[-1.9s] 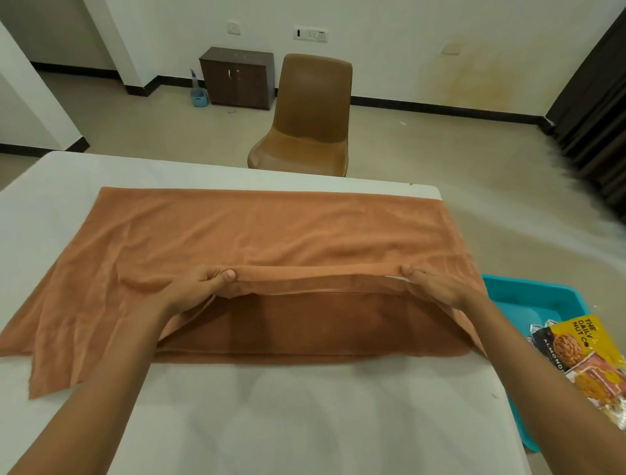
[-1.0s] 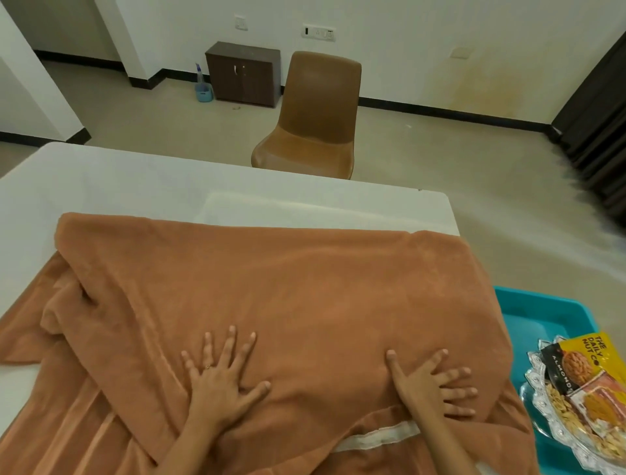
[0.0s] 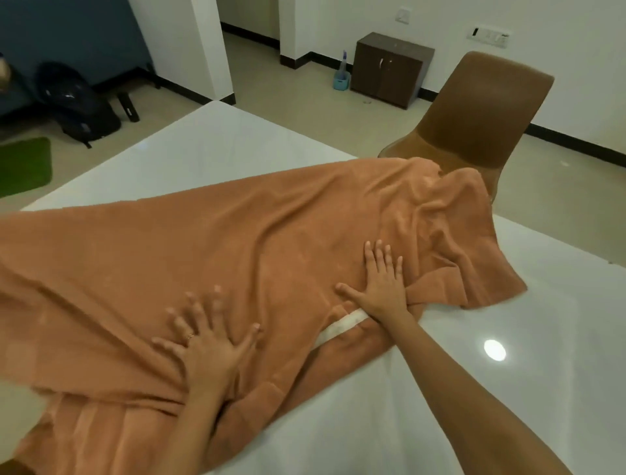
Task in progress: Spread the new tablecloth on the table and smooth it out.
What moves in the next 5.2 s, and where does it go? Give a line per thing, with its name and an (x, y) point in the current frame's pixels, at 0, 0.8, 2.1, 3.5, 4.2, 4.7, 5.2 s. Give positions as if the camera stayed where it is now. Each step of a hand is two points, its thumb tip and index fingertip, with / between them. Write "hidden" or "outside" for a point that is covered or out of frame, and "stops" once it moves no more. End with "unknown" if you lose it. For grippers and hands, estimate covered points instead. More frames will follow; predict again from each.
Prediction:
orange-brown tablecloth: (249, 284) (378, 365) (514, 418) (470, 391) (511, 410) (414, 377) (419, 381)
left hand: (258, 328)/(219, 294) (383, 382)/(358, 332) (372, 371)/(387, 375) (308, 281)/(307, 280) (408, 370)/(377, 338) (211, 263)/(210, 263) (399, 393)/(381, 340)
right hand: (337, 287)/(368, 246) (442, 374)/(475, 347) (459, 392)/(478, 363) (516, 428)/(536, 397) (432, 390)/(472, 367) (453, 390)/(485, 366) outside

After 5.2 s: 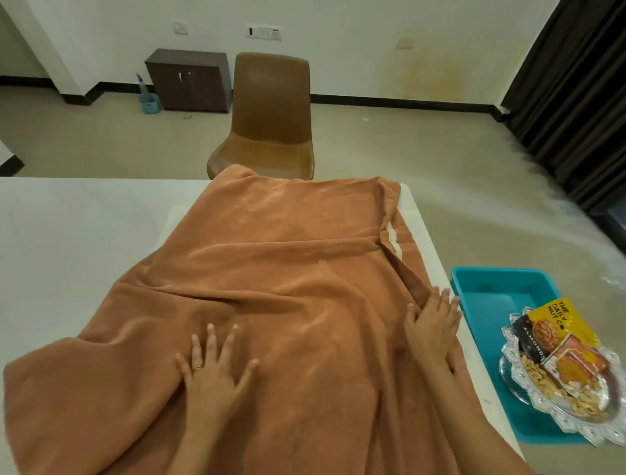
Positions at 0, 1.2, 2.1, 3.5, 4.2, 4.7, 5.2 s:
orange-brown tablecloth: (274, 338) (273, 338) (266, 348) (324, 393) (314, 391) (311, 399) (272, 388)
left hand: (257, 356)/(234, 326) (270, 356)/(241, 338) (295, 409)/(263, 382) outside (192, 468)/(161, 432) (68, 440)/(97, 404) (47, 451)/(18, 448)
right hand: (410, 305)/(434, 289) (384, 327)/(391, 325) (358, 373)/(373, 335) (256, 470)/(264, 409) (186, 474)/(217, 407) (263, 414)/(283, 373) (137, 437)/(163, 378)

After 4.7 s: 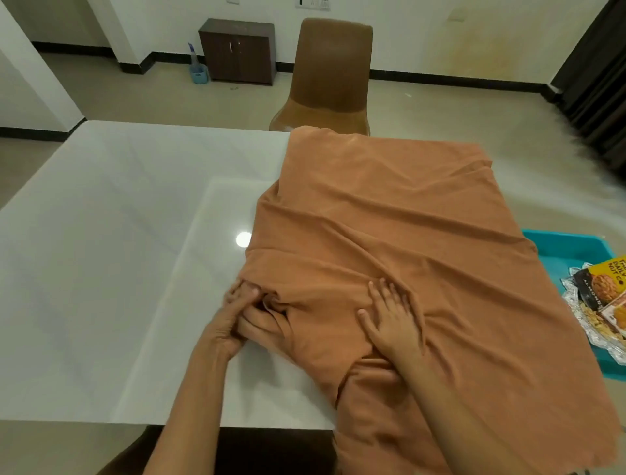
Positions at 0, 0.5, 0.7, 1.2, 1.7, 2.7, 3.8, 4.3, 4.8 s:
orange-brown tablecloth: (421, 289) (391, 277) (384, 283) (391, 281) (364, 292) (281, 294) (241, 296) (226, 298) (203, 289)
left hand: (256, 288)/(254, 278) (220, 309)/(194, 307) (153, 307)/(158, 308) (198, 313)/(186, 297) (209, 320)/(199, 292) (44, 260)/(54, 263) (9, 254)/(7, 249) (134, 268)/(141, 246) (33, 234)/(8, 226)
right hand: (367, 310)/(377, 285) (284, 305)/(295, 269) (287, 341)/(304, 298) (348, 296)/(356, 291) (287, 313)/(305, 271) (228, 302)/(240, 278) (285, 285)/(293, 283) (170, 259)/(198, 231) (224, 250)/(279, 237)

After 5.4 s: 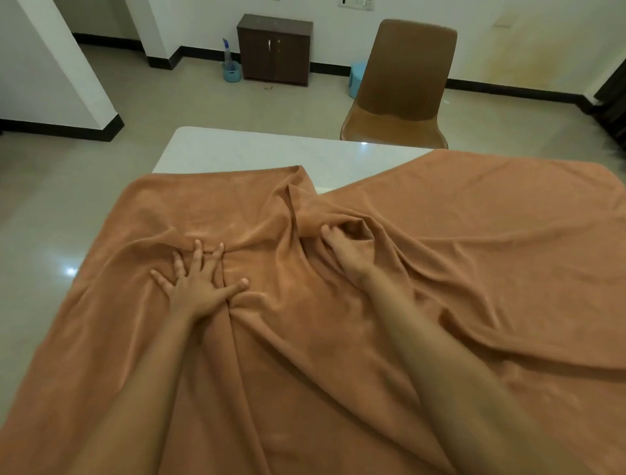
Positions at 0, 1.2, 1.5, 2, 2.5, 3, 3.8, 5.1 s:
orange-brown tablecloth: (347, 323) (330, 292) (327, 301) (312, 297) (312, 301) (314, 303) (248, 294) (291, 236)
left hand: (243, 280)/(214, 245) (191, 268)/(170, 246) (193, 266)/(173, 245) (162, 237)/(160, 218) (119, 287)/(108, 260) (114, 280)/(111, 254) (117, 273)/(153, 244) (198, 167)/(211, 147)
right hand: (322, 232)/(332, 226) (349, 240)/(368, 217) (272, 275)/(279, 244) (222, 262)/(243, 237) (171, 314)/(205, 276) (182, 305)/(209, 269) (69, 335)/(124, 305) (201, 193)/(234, 192)

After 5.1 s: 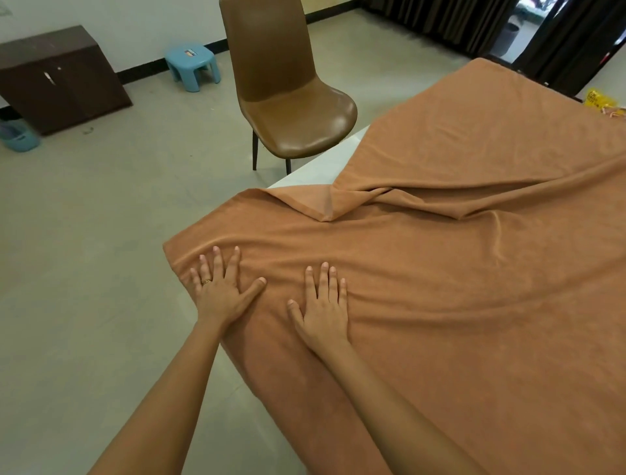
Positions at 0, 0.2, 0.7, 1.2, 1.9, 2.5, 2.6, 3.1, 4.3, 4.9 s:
orange-brown tablecloth: (440, 269) (434, 261) (414, 241) (380, 221) (397, 230) (422, 204) (420, 201) (424, 194) (372, 195) (383, 214)
left hand: (263, 279)/(235, 248) (253, 268)/(228, 237) (238, 242)/(220, 218) (227, 235)/(218, 205) (254, 203)/(263, 192) (293, 179)/(294, 164) (293, 182)/(289, 169) (296, 153)/(303, 150) (275, 212)/(309, 205) (291, 209)/(318, 208)
right hand: (292, 301)/(313, 271) (283, 289)/(303, 262) (286, 219)/(313, 202) (272, 182)/(287, 166) (277, 207)/(303, 197) (308, 159)/(327, 157) (305, 157)/(321, 151) (300, 174)/(328, 174) (233, 237)/(263, 255) (273, 219)/(298, 231)

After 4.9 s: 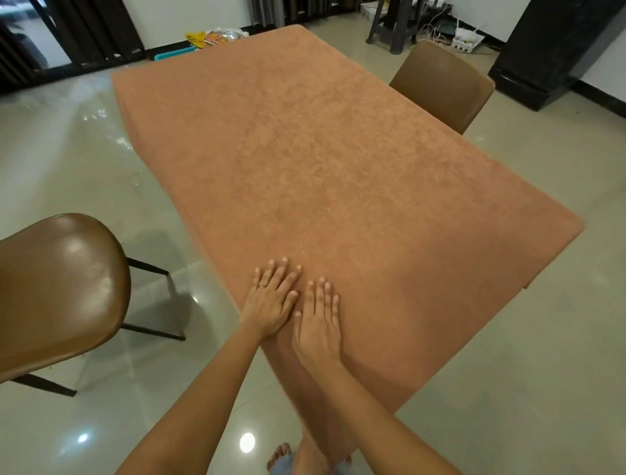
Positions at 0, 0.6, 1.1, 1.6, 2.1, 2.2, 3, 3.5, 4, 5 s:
orange-brown tablecloth: (337, 201) (309, 193) (280, 184) (278, 154) (260, 126) (258, 125) (210, 92) (205, 79) (211, 79) (223, 99)
left hand: (294, 291)/(293, 265) (242, 245)/(249, 227) (212, 214)/(225, 199) (200, 177)/(206, 161) (174, 136)/(180, 127) (170, 131)/(177, 122) (133, 88)/(141, 82) (127, 74)/(130, 69) (129, 67)/(133, 66) (155, 88)/(158, 82)
right hand: (299, 316)/(313, 292) (275, 290)/(290, 271) (227, 236)/(244, 221) (201, 185)/(217, 173) (183, 178)/(201, 166) (169, 157)/(183, 147) (140, 111)/(153, 103) (136, 106)/(150, 103) (130, 92)/(144, 81) (157, 103)/(175, 98)

